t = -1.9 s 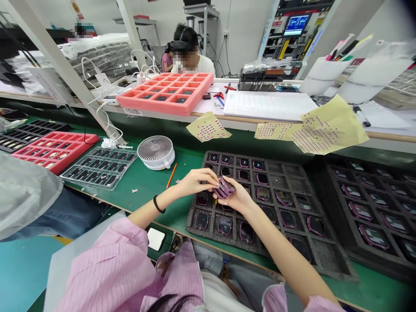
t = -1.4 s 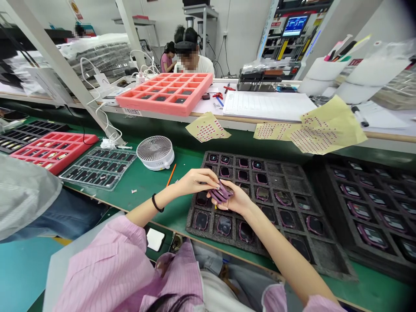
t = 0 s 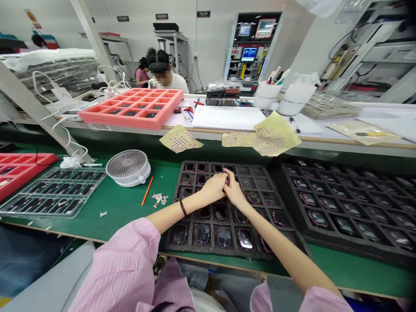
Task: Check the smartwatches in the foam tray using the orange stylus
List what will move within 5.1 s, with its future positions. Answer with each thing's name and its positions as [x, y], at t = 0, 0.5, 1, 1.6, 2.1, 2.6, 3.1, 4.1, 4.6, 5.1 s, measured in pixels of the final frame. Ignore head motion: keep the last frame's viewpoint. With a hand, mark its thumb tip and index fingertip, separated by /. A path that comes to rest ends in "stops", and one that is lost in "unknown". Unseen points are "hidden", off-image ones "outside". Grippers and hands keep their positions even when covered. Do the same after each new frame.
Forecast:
stack of purple smartwatches: [226, 180] [229, 182] [231, 184] [231, 187] [231, 187] [242, 181] [242, 178] [236, 181] stops
left hand: [224, 191]/[230, 179] [233, 187]/[236, 174] [237, 191]/[237, 176] [236, 195]/[240, 179] [236, 197]/[241, 182] [233, 184]/[230, 168] [223, 175]/[225, 172] [225, 179]/[228, 175] stops
right hand: [221, 183]/[222, 171] [232, 177]/[233, 167] [234, 177]/[233, 166] [232, 188]/[230, 181] [231, 189]/[227, 182] [238, 181]/[238, 174] [235, 182]/[239, 173] [235, 183]/[232, 175] stops

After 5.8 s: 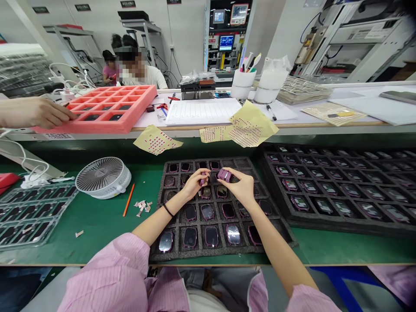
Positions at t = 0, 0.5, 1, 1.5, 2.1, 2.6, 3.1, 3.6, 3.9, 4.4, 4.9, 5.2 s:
stack of purple smartwatches: [224, 175] [221, 177] [218, 180] [218, 178] [254, 157] [252, 161] [254, 162] [249, 165] [250, 172] [249, 172] [248, 173] hidden
purple smartwatch: [203, 180] hidden hidden hidden hidden hidden hidden hidden hidden [228, 163] stops
stack of purple smartwatches: hidden hidden hidden hidden hidden hidden hidden hidden hidden [222, 174] [211, 173] [206, 175]
left hand: [207, 178]/[210, 172] [215, 192]/[227, 188] [210, 191]/[223, 185] [214, 192]/[224, 186] [229, 157]/[236, 155] [240, 170]/[248, 155] [241, 176]/[241, 164] [244, 162]/[243, 154] [229, 173]/[228, 168] [222, 181]/[226, 171] [214, 179]/[214, 172] [203, 182]/[211, 176]
right hand: [220, 179]/[221, 170] [226, 180]/[218, 172] [227, 184]/[215, 176] [224, 183]/[214, 176] [246, 164]/[249, 154] [247, 166]/[247, 157] [249, 159]/[247, 158] [246, 167]/[243, 161] [242, 175]/[243, 168] [250, 170]/[247, 167] [255, 173]/[249, 170] [246, 172]/[243, 168]

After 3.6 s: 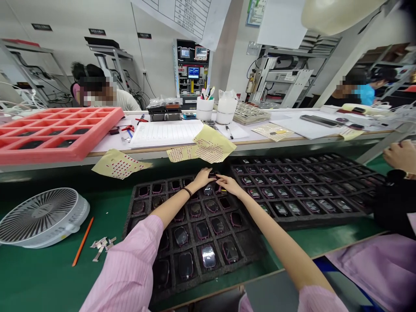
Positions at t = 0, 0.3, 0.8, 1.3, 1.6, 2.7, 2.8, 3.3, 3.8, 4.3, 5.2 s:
stack of purple smartwatches: [220, 180] [221, 187] [220, 187] [220, 188] hidden hidden hidden [220, 190] stops
stack of purple smartwatches: hidden hidden [196, 192] [184, 193] [180, 196] [155, 195] [155, 197] [159, 201] [140, 207] [135, 205] [148, 227]
left hand: [215, 178]/[214, 170] [202, 190]/[201, 185] [196, 200]/[199, 189] [187, 199]/[187, 192] [177, 204]/[184, 196] [157, 201]/[161, 195] [156, 203]/[161, 197] [156, 209]/[163, 201] [136, 214]/[144, 205] [139, 215]/[142, 201] [113, 247]/[108, 251]
right hand: [217, 182]/[214, 177] [214, 191]/[215, 184] [221, 185]/[219, 182] [226, 187]/[220, 185] [218, 187]/[215, 183] [219, 190]/[218, 186] [218, 189]/[216, 185] [191, 199]/[186, 196] [177, 210]/[173, 210] [162, 214]/[158, 208] [148, 218]/[139, 223]

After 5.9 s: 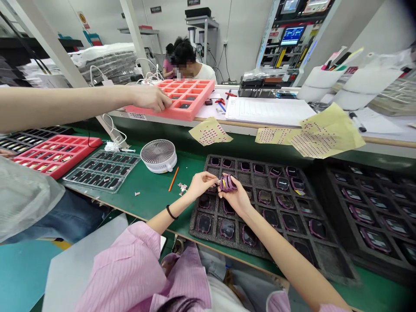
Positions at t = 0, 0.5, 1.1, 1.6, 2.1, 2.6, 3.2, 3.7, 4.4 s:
stack of purple smartwatches: [228, 183] [226, 185] [231, 185] [230, 185] [229, 185] [234, 183] [238, 183] [231, 186] [226, 188]
left hand: [219, 181]/[217, 180] [223, 186]/[218, 184] [226, 180]/[228, 187] [191, 191]/[187, 192] [219, 181]/[219, 180] [227, 179]/[224, 179] [235, 193]/[232, 176] [222, 200]/[226, 183] [202, 187]/[205, 186]
right hand: [230, 177]/[223, 175] [228, 180]/[223, 175] [235, 180]/[226, 170] [234, 178]/[225, 175] [233, 178]/[226, 173] [237, 178]/[231, 171] [242, 177]/[237, 171] [232, 180]/[228, 177] [227, 179]/[219, 180]

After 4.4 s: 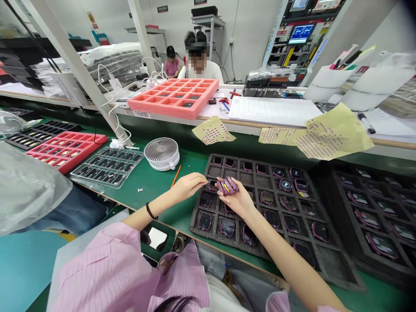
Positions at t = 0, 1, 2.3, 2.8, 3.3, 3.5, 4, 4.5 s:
stack of purple smartwatches: [228, 186] [219, 197] [223, 189] [236, 183] [240, 182] [241, 181] [243, 181] [246, 180]
left hand: [203, 185]/[207, 184] [219, 197]/[217, 190] [180, 190]/[182, 193] [234, 177]/[232, 175] [237, 178]/[235, 175] [238, 178]/[237, 176] [241, 179]/[240, 175] [243, 180]/[244, 174]
right hand: [229, 178]/[221, 179] [218, 188]/[212, 195] [225, 183]/[219, 178] [237, 179]/[237, 170] [239, 179]/[241, 169] [240, 179]/[243, 169] [242, 180]/[246, 169] [245, 178]/[250, 168]

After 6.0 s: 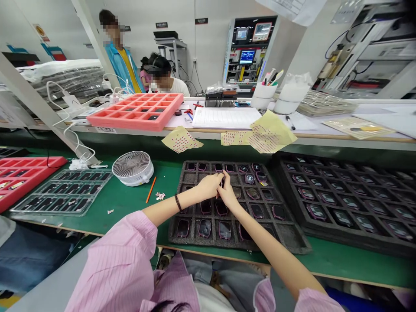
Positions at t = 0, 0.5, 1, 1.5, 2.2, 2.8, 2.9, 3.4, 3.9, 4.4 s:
stack of purple smartwatches: [222, 181] [239, 179] [243, 182] [243, 185] [243, 187] [257, 179] [262, 178] [288, 175] [284, 174] [280, 176]
purple smartwatch: hidden hidden hidden hidden hidden [232, 172] [237, 173] [263, 168] stops
left hand: [215, 193]/[224, 177] [242, 188]/[246, 173] [246, 190]/[248, 174] [246, 194]/[250, 178] [248, 198]/[252, 185] [240, 166]/[240, 168] [242, 168]/[246, 171] [262, 171]/[268, 172] [262, 174]/[263, 175] [260, 174]/[258, 173]
right hand: [212, 184]/[220, 170] [242, 176]/[238, 171] [246, 177]/[239, 174] [243, 183]/[239, 180] [241, 186]/[237, 183] [257, 174]/[256, 171] [261, 173]/[261, 170] [284, 168]/[286, 165] [282, 169]/[284, 166] [278, 171]/[280, 168]

